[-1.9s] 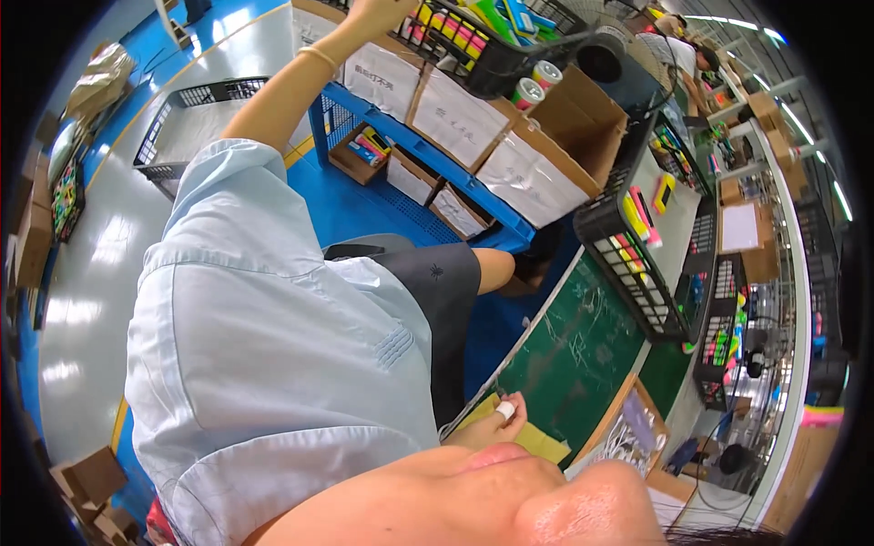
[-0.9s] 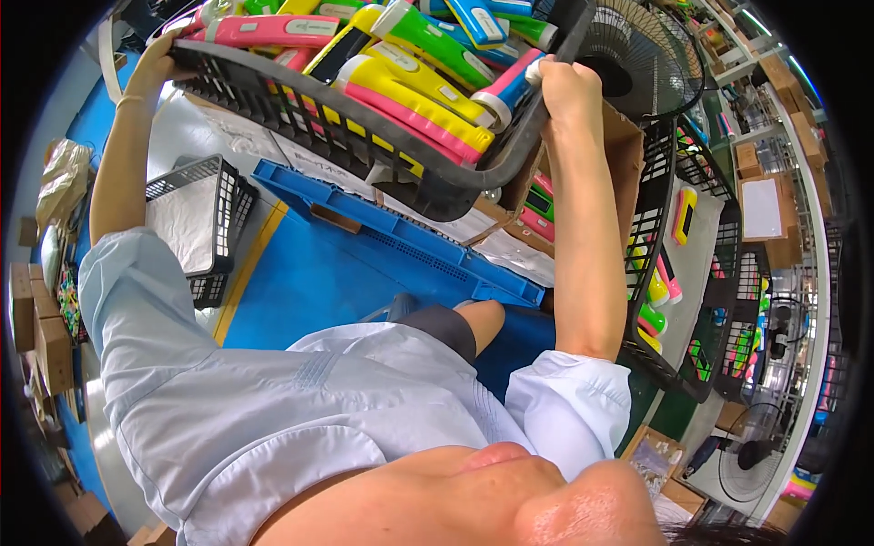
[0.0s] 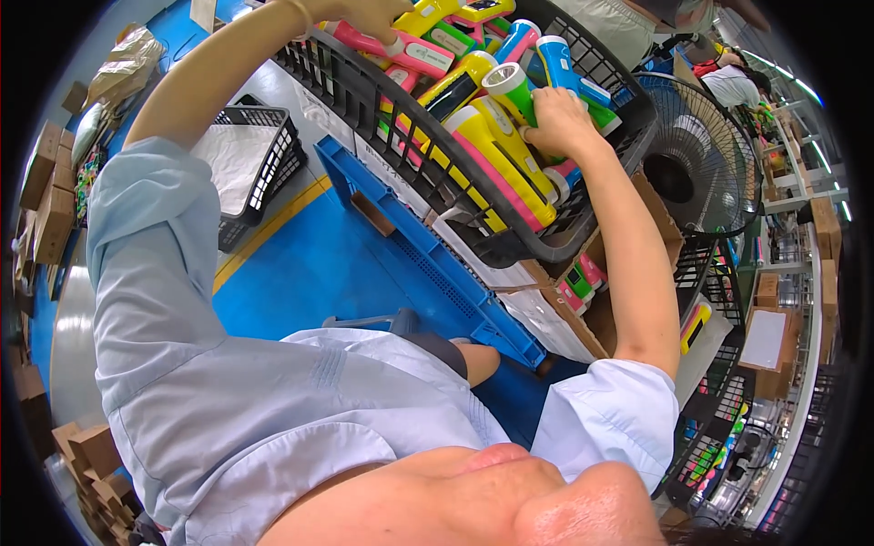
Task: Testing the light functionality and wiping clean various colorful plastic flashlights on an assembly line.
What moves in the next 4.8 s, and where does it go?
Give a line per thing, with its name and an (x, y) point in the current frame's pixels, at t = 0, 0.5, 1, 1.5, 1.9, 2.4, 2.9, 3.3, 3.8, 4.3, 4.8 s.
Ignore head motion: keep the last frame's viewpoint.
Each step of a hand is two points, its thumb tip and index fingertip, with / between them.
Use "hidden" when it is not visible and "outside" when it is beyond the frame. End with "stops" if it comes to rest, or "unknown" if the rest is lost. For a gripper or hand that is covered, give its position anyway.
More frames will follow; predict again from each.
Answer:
bunch of pink and yellow flashlights: (396, 38) (432, 23) (452, 10) (497, 34) (508, 30) (509, 67) (568, 75) (607, 513) (509, 542) (517, 545) outside
green flashlight: (516, 93) (532, 88) (517, 96) (513, 81) (531, 77) (527, 85) (543, 302) (521, 478) outside outside outside
blue and yellow flashlight: (560, 66) (558, 88) (546, 99) (546, 115) (564, 101) (559, 72) (622, 94) (621, 534) outside outside outside
left hand: (383, 38)/(384, 20) (428, 39)/(400, 24) outside (539, 19)/(528, 36) (522, 6)/(525, 28) (546, 37)/(547, 52) (630, 26)/(642, 8) (604, 533)/(642, 498) (512, 541)/(548, 526) (507, 526)/(534, 535) outside
right hand: (528, 131)/(536, 94) (532, 78)/(563, 80) (510, 102)/(519, 95) (510, 94)/(517, 97) (540, 81)/(539, 89) (556, 41)/(541, 43) (638, 31)/(624, 22) (615, 524)/(628, 502) outside outside outside

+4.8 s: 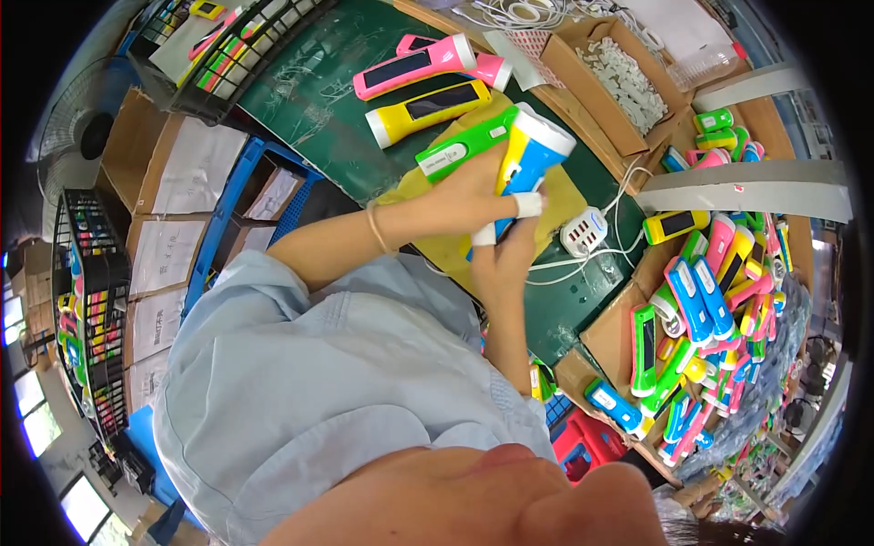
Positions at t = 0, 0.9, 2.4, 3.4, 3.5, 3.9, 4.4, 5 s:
blue and yellow flashlight: (523, 171) (440, 203) (407, 92) (398, 103) (388, 101) (403, 128) (428, 136) (455, 116)
white USB charging cable: (553, 265) (555, 260) (514, 224) (503, 234) (515, 244) (521, 245) (529, 227) (520, 234)
left hand: (530, 212)/(530, 160) (485, 198)/(486, 191) (419, 47)/(482, 71) (395, 50)/(465, 83) (395, 50)/(466, 84) (438, 111)/(460, 125) (450, 172)/(470, 112) (468, 170)/(459, 102)
right hand: (485, 220)/(528, 193) (496, 219)/(513, 205) (419, 217)/(418, 185) (429, 185)/(454, 165) (455, 190)/(467, 167) (464, 194)/(458, 197) (483, 174)/(470, 181) (478, 154)/(479, 158)

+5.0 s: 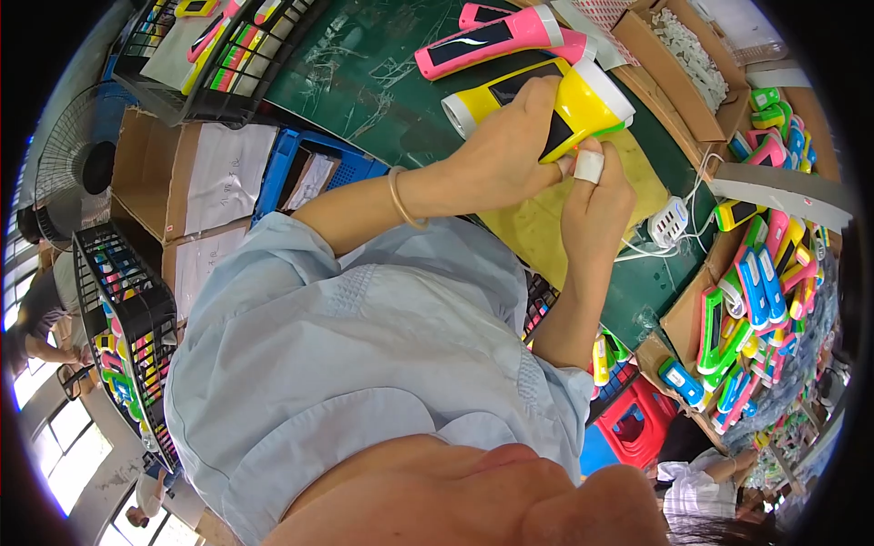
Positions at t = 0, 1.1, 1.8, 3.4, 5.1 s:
blue and yellow flashlight: (574, 120) (563, 124) (815, 274) (765, 234) (765, 234)
green and pink flashlight: hidden hidden outside (611, 110) (552, 254)
white USB charging cable: (631, 246) (641, 250) (641, 250) (661, 257) (623, 242)
left hand: (573, 171)/(556, 92) (553, 26)/(602, 89) outside (636, 127)/(619, 61) (532, 269)/(583, 231)
right hand: (584, 155)/(580, 156) (565, 154)/(545, 138) (807, 301)/(804, 290) (633, 205)/(625, 185) (510, 224)/(532, 186)

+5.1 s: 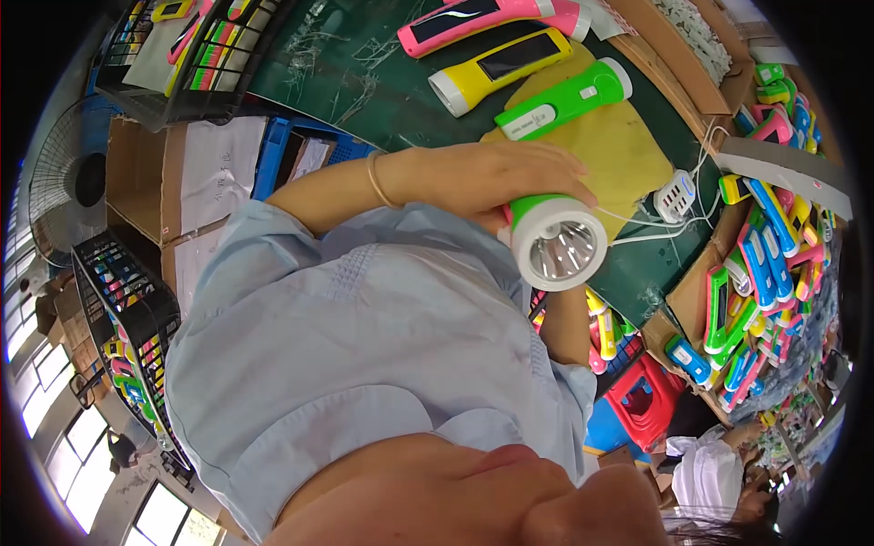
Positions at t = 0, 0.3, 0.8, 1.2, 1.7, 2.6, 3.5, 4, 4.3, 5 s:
green and pink flashlight: (553, 235) (549, 194) (554, 161) (562, 124) (565, 103) (806, 298) hidden hidden hidden hidden
blue and pink flashlight: hidden hidden hidden hidden hidden outside (558, 103) (580, 124) (603, 104) (576, 107)
white USB charging cable: (628, 218) (636, 237) (655, 232) (654, 233) (648, 232) (637, 230) (637, 230) (646, 242) (670, 234) (614, 245)
left hand: (532, 250)/(584, 210) (523, 215)/(568, 149) (553, 197)/(560, 89) (559, 169)/(562, 86) (559, 103)/(601, 61) outside (592, 96)/(590, 80) (615, 88)/(618, 107) (627, 105)/(620, 86) (607, 123)/(610, 87)
right hand: (509, 201)/(530, 162) (571, 189)/(569, 183) (598, 200)/(586, 210) (582, 160)/(588, 174) (636, 199)/(646, 162) (797, 281)/(788, 304) (563, 172)/(564, 147) (604, 186)/(607, 169) (636, 192)/(633, 173) (630, 156)/(632, 142)

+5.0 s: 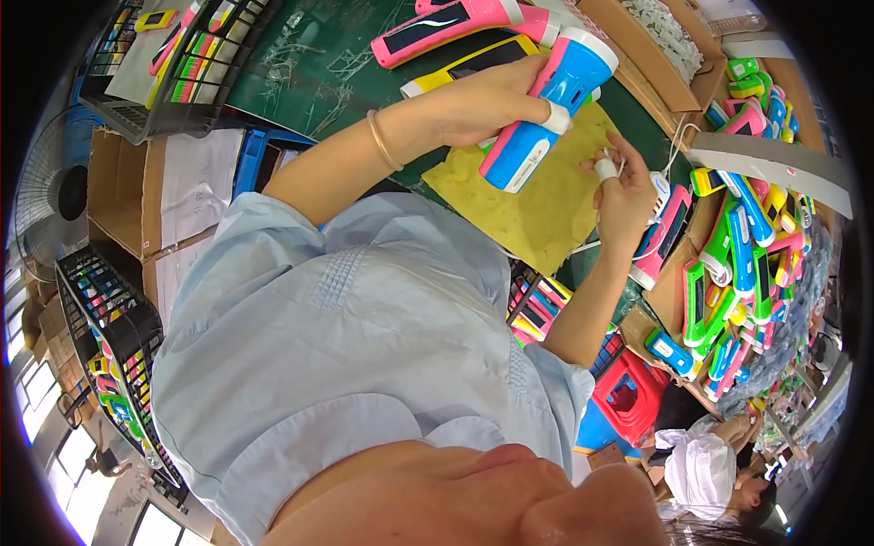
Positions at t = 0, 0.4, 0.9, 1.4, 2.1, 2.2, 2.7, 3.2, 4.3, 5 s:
blue and pink flashlight: (546, 112) (551, 134) (544, 143) (542, 151) (536, 152) (533, 144) (544, 131) (532, 118) (544, 153) (554, 132)
white USB charging cable: (587, 246) (587, 248) (649, 247) (643, 239) (637, 231) (641, 232) (630, 237) (588, 230) (631, 234) (642, 236)
left hand: (576, 126)/(580, 91) (567, 145)/(582, 109) (556, 169)/(579, 121) (564, 176)/(575, 127) (566, 142)/(568, 139) (573, 117)/(569, 135) (575, 116)/(573, 105) (536, 54)/(576, 79) (551, 177)/(563, 109) (554, 168)/(556, 87)
right hand: (601, 158)/(603, 145) (606, 162)/(620, 154) (576, 158)/(583, 144) (576, 158)/(579, 148) (589, 154)/(594, 147) (608, 171)/(606, 153) (551, 178)/(558, 168) (495, 253)/(488, 241) (581, 192)/(566, 198) (576, 162)/(572, 168)

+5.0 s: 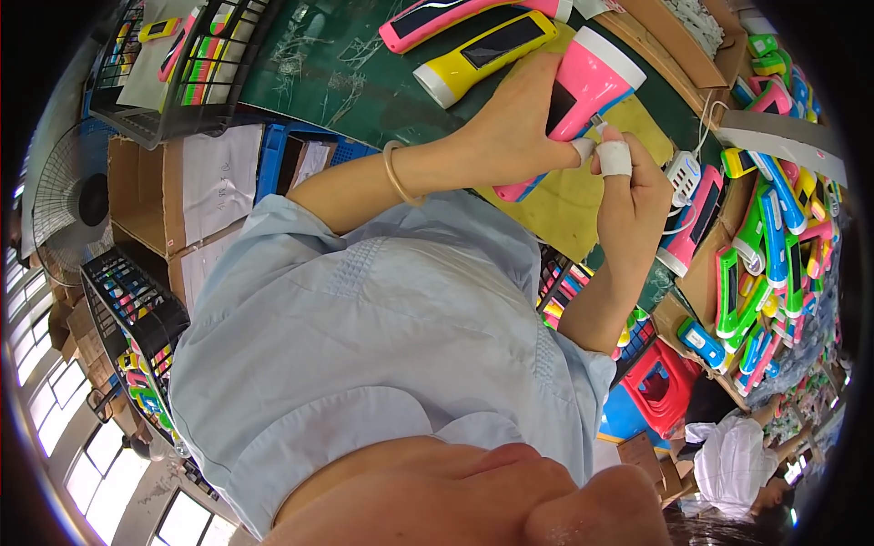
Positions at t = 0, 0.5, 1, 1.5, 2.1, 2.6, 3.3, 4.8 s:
blue and pink flashlight: (574, 109) (578, 105) (559, 59) (699, 108) (832, 233) hidden hidden hidden
pink and green flashlight: hidden hidden hidden hidden outside (572, 131) (574, 106) (555, 107)
white USB charging cable: (672, 218) (664, 218) (639, 222) (639, 222) (639, 222) (639, 222) (651, 220) (652, 225)
left hand: (576, 147)/(571, 62) (588, 144)/(583, 68) (545, 15)/(583, 23) outside outside (562, 139)/(573, 100) (603, 67)/(608, 84) (595, 76)/(597, 85)
right hand: (599, 140)/(595, 147) (602, 127)/(602, 126) (542, 132)/(578, 114) (663, 149)/(665, 146) (815, 228)/(817, 225) (551, 147)/(571, 124) (606, 180)/(627, 159) (612, 162)/(625, 138)

